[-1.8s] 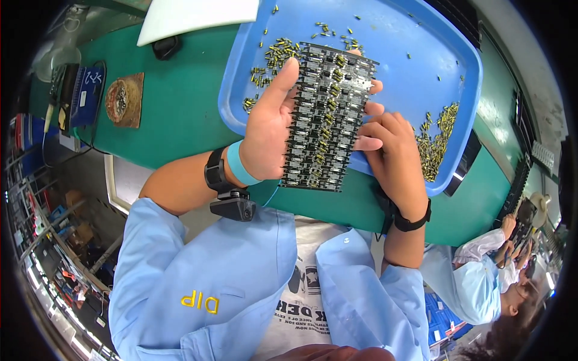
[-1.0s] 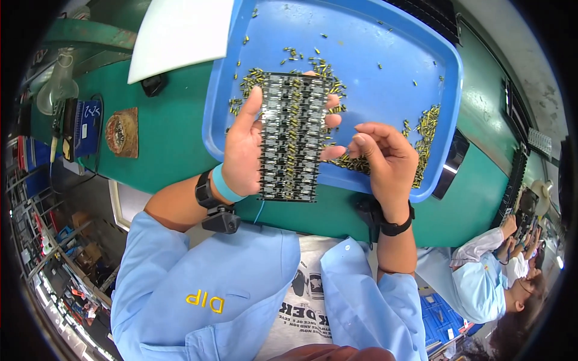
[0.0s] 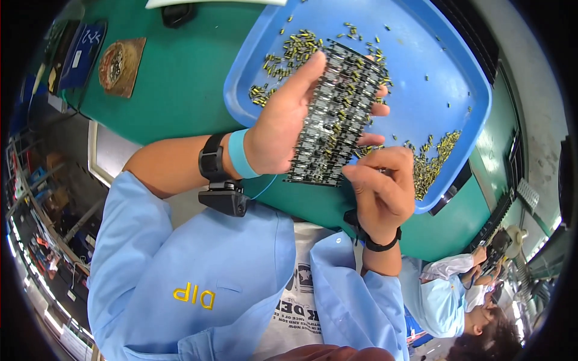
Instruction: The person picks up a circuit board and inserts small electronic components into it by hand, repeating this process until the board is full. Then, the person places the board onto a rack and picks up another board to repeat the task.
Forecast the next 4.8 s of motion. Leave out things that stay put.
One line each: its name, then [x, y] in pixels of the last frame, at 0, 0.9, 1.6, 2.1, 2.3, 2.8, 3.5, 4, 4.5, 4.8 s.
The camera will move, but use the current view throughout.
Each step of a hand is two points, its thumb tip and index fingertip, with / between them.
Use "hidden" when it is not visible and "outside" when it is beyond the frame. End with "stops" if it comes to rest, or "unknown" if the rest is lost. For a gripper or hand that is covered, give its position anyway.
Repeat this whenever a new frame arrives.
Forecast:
small black and yellow capacitor: [343, 171] [328, 167] [326, 163] hidden hidden hidden hidden hidden hidden hidden
small black and yellow capacitor: hidden hidden hidden hidden hidden [381, 143] [367, 156] [327, 176] [325, 171] [323, 171]
left hand: [314, 49]/[373, 65] [324, 57]/[378, 79] [318, 50]/[378, 72] [303, 44]/[370, 60] [308, 46]/[374, 64] [305, 44]/[374, 69] [304, 45]/[368, 59] [311, 46]/[372, 64] [315, 47]/[373, 72] [317, 48]/[373, 73]
right hand: [356, 167]/[355, 163] [344, 179]/[334, 167] [341, 182]/[328, 166] [366, 152]/[373, 138] [362, 151]/[365, 138] [378, 151]/[378, 140] [362, 165]/[369, 158] [332, 174]/[332, 170] [330, 172]/[329, 164] [330, 171]/[328, 164]

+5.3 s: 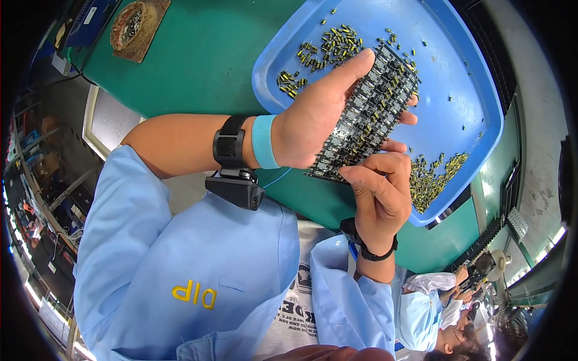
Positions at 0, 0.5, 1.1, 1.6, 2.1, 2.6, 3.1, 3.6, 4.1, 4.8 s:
black circuit board panel: [368, 112] [368, 115] [367, 113] [366, 111] [373, 107] [371, 118] [514, 148] [509, 181] [514, 198] [528, 196]
left hand: [362, 48]/[410, 84] [369, 50]/[409, 87] [370, 50]/[409, 88] [359, 47]/[409, 83] [353, 34]/[415, 67] [344, 37]/[410, 59] [134, 8]/outside [106, 64]/[117, 42] [222, 48]/[229, 24] [213, 75]/[220, 48]
right hand: [346, 176]/[346, 170] [344, 174]/[346, 168] [343, 177]/[345, 171] [343, 185]/[340, 173] [381, 184]/[394, 167] [359, 189]/[354, 186] [498, 180]/[493, 177] [498, 186]/[495, 184] [510, 215]/[505, 213] unknown

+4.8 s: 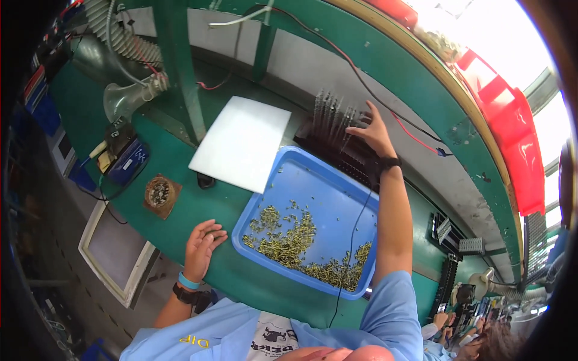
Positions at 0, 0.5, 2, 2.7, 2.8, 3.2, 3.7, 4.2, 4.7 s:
black circuit board panel: [358, 128] [297, 246] [292, 267] [295, 269] [296, 269] [297, 268] [299, 272] stops
left hand: [213, 236]/[215, 220] [274, 242]/[294, 239] [291, 224]/[318, 241] [293, 226]/[318, 246] [296, 228]/[319, 246] [299, 232]/[321, 248] [304, 241]/[320, 252] [307, 243]/[321, 253] [307, 246]/[319, 257]
right hand: [353, 131]/[372, 103] [306, 253]/[306, 247] [328, 254]/[327, 250] [327, 257]/[325, 253] [327, 256]/[324, 253] [325, 257]/[321, 255] [316, 262]/[321, 260] stops

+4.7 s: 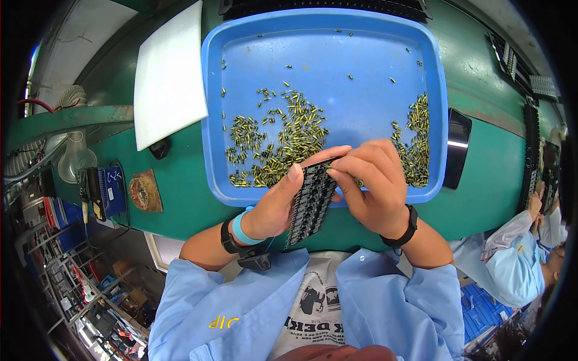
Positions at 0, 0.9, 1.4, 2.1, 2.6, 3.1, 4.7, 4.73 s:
black circuit board panel: [312, 202] [309, 197] [293, 184] [299, 187] [301, 188] [308, 196] [315, 203] [315, 203]
small black and yellow capacitor: [329, 168] [308, 147] [297, 137] [300, 141] [303, 143] [312, 152] hidden hidden
small black and yellow capacitor: hidden hidden hidden [343, 141] [351, 137] [345, 143] [321, 173] [320, 172]
left hand: [292, 157]/[340, 150] [284, 151]/[338, 151] [245, 129]/[315, 120] [257, 131]/[322, 127] [261, 132]/[328, 130] [271, 139]/[337, 140] [284, 148]/[344, 149] [284, 147]/[344, 149]
right hand: [334, 170]/[339, 165] [335, 166]/[340, 150] [335, 177]/[331, 169] [350, 145]/[342, 137] [357, 140]/[353, 133] [353, 148]/[347, 140] [344, 180]/[328, 173] [344, 182]/[328, 175]

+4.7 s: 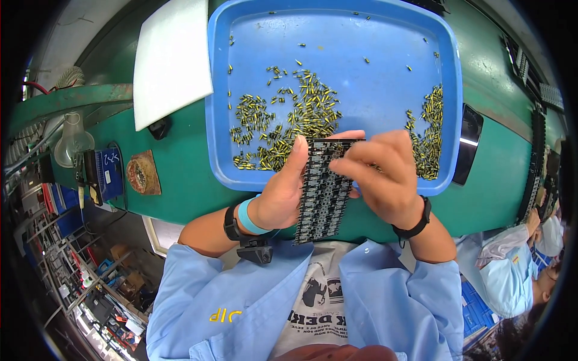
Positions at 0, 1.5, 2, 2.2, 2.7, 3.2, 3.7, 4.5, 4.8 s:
black circuit board panel: [324, 190] [325, 189] [326, 186] [324, 186] [317, 183] [312, 176] [312, 176] [320, 182] [320, 182]
small black and yellow capacitor: hidden [342, 162] [342, 167] [339, 164] [326, 148] hidden hidden hidden hidden
small black and yellow capacitor: hidden hidden hidden hidden hidden hidden [362, 133] [329, 160] [327, 161]
left hand: [295, 129]/[357, 134] [301, 135]/[359, 136] [305, 142]/[360, 140] [300, 137]/[358, 136] [280, 120]/[349, 123] [267, 113]/[336, 109] [269, 113]/[335, 111] [281, 123]/[345, 121] [283, 125]/[347, 122]
right hand: [355, 169]/[340, 161] [354, 166]/[358, 154] [351, 172]/[348, 166] [351, 175]/[343, 167] [346, 170]/[333, 152] [361, 164]/[352, 156] [369, 138]/[368, 131] [336, 166]/[332, 156] [334, 169]/[331, 156]

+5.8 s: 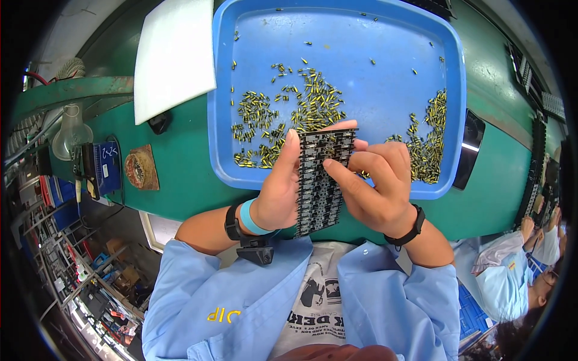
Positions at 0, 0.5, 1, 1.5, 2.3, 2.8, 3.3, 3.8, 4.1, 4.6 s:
black circuit board panel: [322, 182] [313, 172] [315, 176] [315, 174] [314, 171] [316, 172] [317, 174] [321, 175] stops
small black and yellow capacitor: hidden hidden hidden hidden [364, 145] [356, 146] [351, 150] [330, 165] [329, 167] [329, 171]
left hand: [286, 125]/[353, 123] [264, 114]/[340, 108] [266, 115]/[340, 112] unknown
right hand: [348, 175]/[330, 163] [362, 159]/[357, 138] [363, 171]/[359, 165] [385, 160]/[388, 145] [367, 153]/[366, 140] [361, 150]/[356, 144] [354, 155]/[353, 149] [336, 171]/[336, 161] [336, 172]/[335, 163] [339, 177]/[336, 170]

